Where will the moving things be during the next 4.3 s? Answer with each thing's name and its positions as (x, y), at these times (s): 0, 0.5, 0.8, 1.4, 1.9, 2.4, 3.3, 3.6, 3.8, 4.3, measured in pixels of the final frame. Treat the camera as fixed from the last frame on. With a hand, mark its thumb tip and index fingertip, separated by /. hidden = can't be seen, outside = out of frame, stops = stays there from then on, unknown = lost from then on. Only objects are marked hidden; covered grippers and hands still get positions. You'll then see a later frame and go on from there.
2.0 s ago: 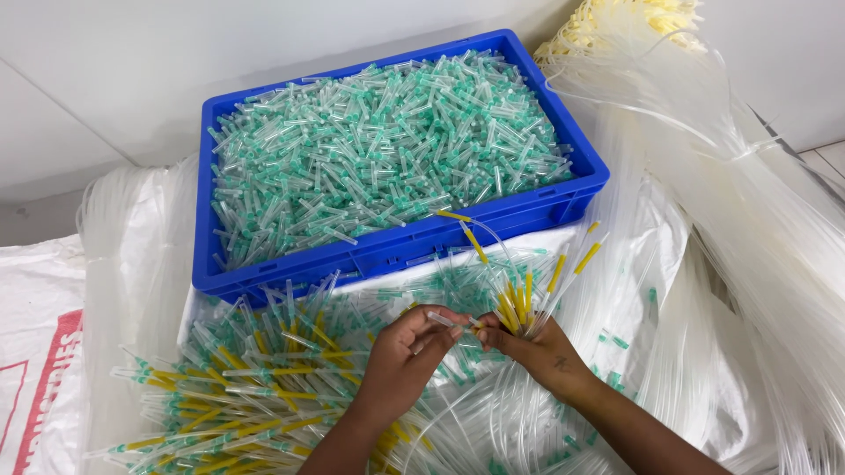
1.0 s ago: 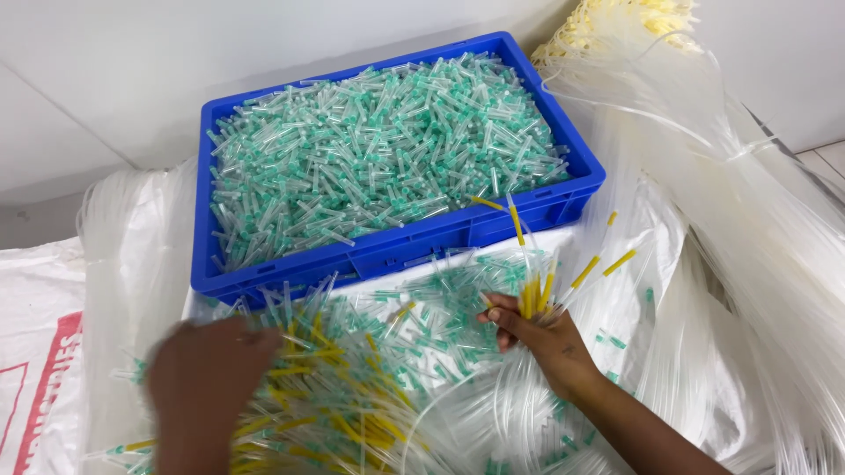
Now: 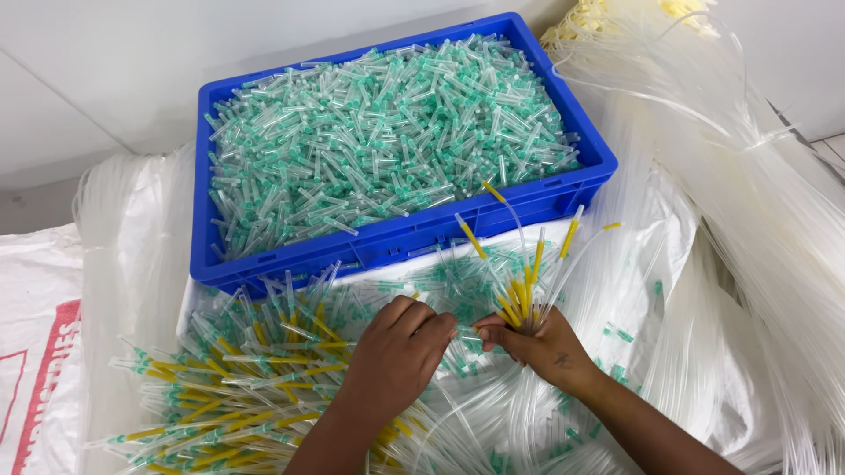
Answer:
bunch of clear tubes with yellow tips: (523, 306) (527, 307) (512, 324) (533, 303) (530, 300) (532, 302) (505, 325) (530, 313) (537, 304) (534, 296)
green and clear connector: hidden hidden hidden (460, 317) (457, 292) (464, 325) hidden hidden hidden hidden
left hand: (451, 338)/(449, 323) (335, 302)/(326, 313) (484, 345)/(478, 322) (453, 329)/(452, 309) (450, 327)/(456, 295) (460, 336)/(460, 318) (475, 331)/(472, 307) (462, 325)/(456, 317) (422, 305)/(424, 293) (434, 316)/(437, 305)
right hand: (489, 332)/(480, 328) (490, 321)/(472, 316) (487, 344)/(475, 351) (484, 326)/(475, 315) (489, 320)/(479, 315) (491, 328)/(483, 321) (478, 347)/(469, 352) (489, 327)/(479, 318) (497, 318)/(487, 314) (495, 314)/(489, 319)

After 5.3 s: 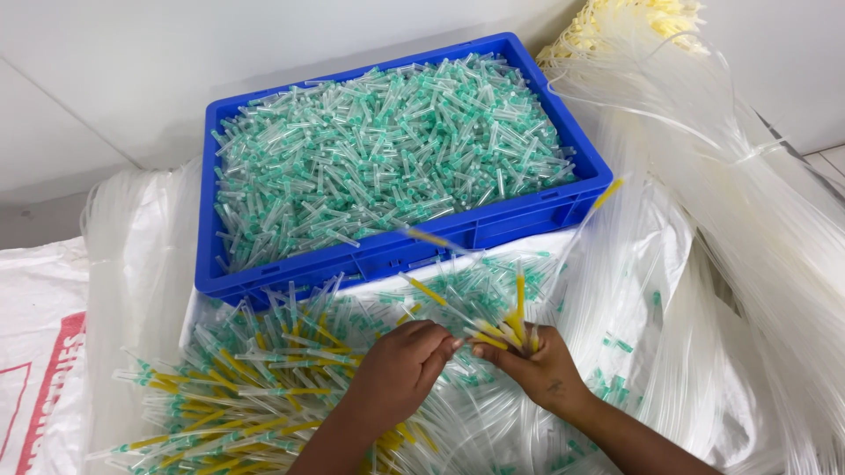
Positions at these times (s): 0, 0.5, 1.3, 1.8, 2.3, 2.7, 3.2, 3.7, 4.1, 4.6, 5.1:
bunch of clear tubes with yellow tips: (515, 334) (513, 328) (537, 342) (542, 306) (532, 305) (528, 309) (531, 324) (531, 321) (502, 349) (537, 324) (534, 309)
green and clear connector: hidden hidden hidden hidden (444, 290) (464, 332) (468, 351) hidden hidden hidden hidden
clear tube with yellow tip: hidden hidden hidden hidden hidden hidden hidden hidden (487, 359) (486, 330) (485, 325)
left hand: (453, 346)/(447, 346) (433, 317)/(426, 307) (485, 381)/(481, 374) (441, 328)/(447, 318) (442, 328)/(447, 304) (451, 347)/(461, 324) (462, 361)/(458, 356) (285, 305)/(278, 314) (471, 363)/(476, 332) (419, 318)/(418, 324) (421, 326)/(419, 319)
right hand: (482, 350)/(475, 339) (482, 342)/(464, 329) (493, 357)/(476, 341) (497, 330)/(489, 323) (496, 329)/(485, 325) (490, 339)/(481, 334) (488, 351)/(483, 344) (499, 336)/(475, 343) (479, 369)/(458, 369) (493, 339)/(480, 324) (495, 330)/(484, 322)

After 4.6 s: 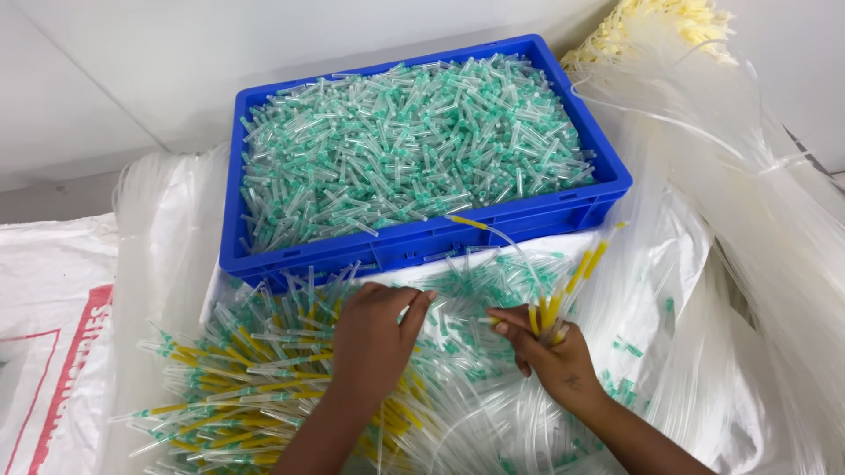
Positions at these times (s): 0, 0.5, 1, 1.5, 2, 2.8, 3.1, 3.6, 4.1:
bunch of clear tubes with yellow tips: (548, 317) (546, 302) (538, 300) (535, 301) (541, 308) (535, 314) (545, 310) (513, 322) (542, 318)
green and clear connector: hidden hidden (459, 321) (466, 328) (461, 327) (468, 341) (433, 342) hidden hidden
clear tube with yellow tip: (496, 321) (495, 315) (492, 321) (490, 324) (491, 326) (489, 339) (468, 341) hidden hidden
left hand: (431, 304)/(430, 310) (432, 313)/(430, 307) (457, 338)/(455, 319) (458, 342)/(458, 321) (458, 339)/(449, 330) (463, 348)/(456, 338) (430, 333)/(415, 351) (434, 324)/(428, 297) (461, 309)/(467, 318)
right hand: (503, 329)/(491, 314) (506, 320)/(495, 313) (498, 322)/(488, 317) (500, 327)/(488, 324) (500, 331)/(492, 325) (497, 338)/(488, 329) (508, 326)/(486, 319) (493, 333)/(468, 341) (500, 331)/(489, 322)

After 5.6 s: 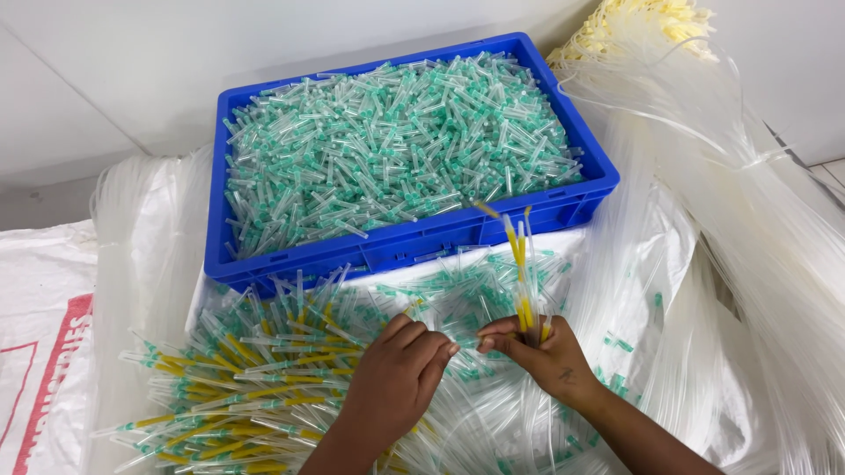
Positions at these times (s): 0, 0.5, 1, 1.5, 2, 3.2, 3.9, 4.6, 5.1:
bunch of clear tubes with yellow tips: (529, 314) (531, 314) (528, 329) (537, 310) (526, 311) (525, 313) (501, 330) (526, 302) (526, 312)
clear tube with yellow tip: hidden hidden (491, 339) (489, 318) (483, 326) hidden hidden hidden hidden
left hand: (453, 352)/(446, 351) (296, 290)/(290, 299) (476, 332)/(469, 299) (414, 316)/(407, 309) (425, 316)/(426, 290) (366, 308)/(366, 312) (484, 324)/(486, 324) (491, 358)/(468, 372) (436, 318)/(431, 309)
right hand: (494, 338)/(484, 331) (499, 328)/(475, 330) (482, 349)/(474, 320) (496, 326)/(486, 315) (492, 329)/(480, 325) (498, 325)/(468, 328) (481, 356)/(466, 358) (510, 312)/(487, 303) (493, 330)/(484, 322)

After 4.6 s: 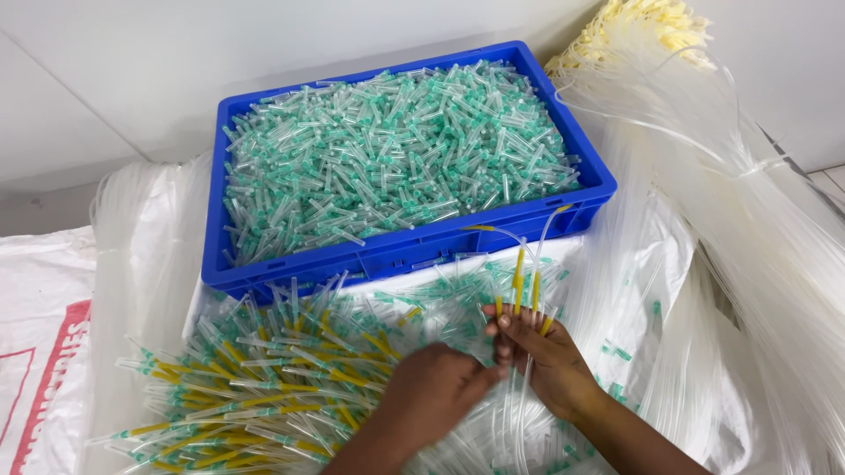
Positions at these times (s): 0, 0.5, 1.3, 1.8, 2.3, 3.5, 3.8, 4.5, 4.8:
bunch of clear tubes with yellow tips: (524, 309) (524, 318) (524, 326) (503, 331) (524, 320) (530, 306) (530, 306) (523, 319) (526, 307)
left hand: (489, 366)/(467, 380) (435, 325)/(429, 316) (459, 338)/(447, 345) (363, 301)/(349, 281) (443, 329)/(450, 318) (454, 337)/(455, 326) (454, 332)/(455, 318) (441, 332)/(434, 336) (348, 306)/(346, 298)
right hand: (509, 319)/(486, 310) (492, 337)/(482, 329) (490, 343)/(482, 336) (481, 348)/(464, 351) (497, 328)/(476, 318) (503, 323)/(490, 317) (501, 325)/(489, 322) (496, 335)/(484, 330) (503, 323)/(481, 316)

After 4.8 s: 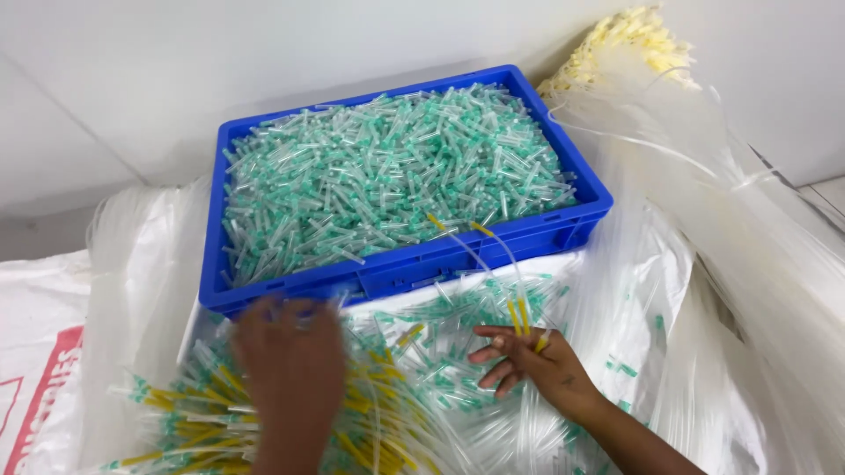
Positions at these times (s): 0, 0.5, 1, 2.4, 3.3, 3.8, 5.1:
bunch of clear tubes with yellow tips: (524, 322) (507, 334) (513, 332) (515, 334) (507, 328) (521, 331) (508, 338)
clear tube with yellow tip: hidden hidden hidden hidden hidden (469, 364) (476, 349)
left hand: (347, 325)/(345, 317) (475, 345)/(479, 327) (449, 359)/(454, 329) (443, 366)/(451, 352) (357, 332)/(349, 343) (447, 359)/(449, 348) (449, 365)/(453, 323)
right hand: (502, 339)/(480, 332) (489, 363)/(479, 364) (494, 346)/(480, 340) (493, 350)/(480, 348) (500, 335)/(476, 345) (507, 328)/(478, 327) (487, 355)/(479, 349)

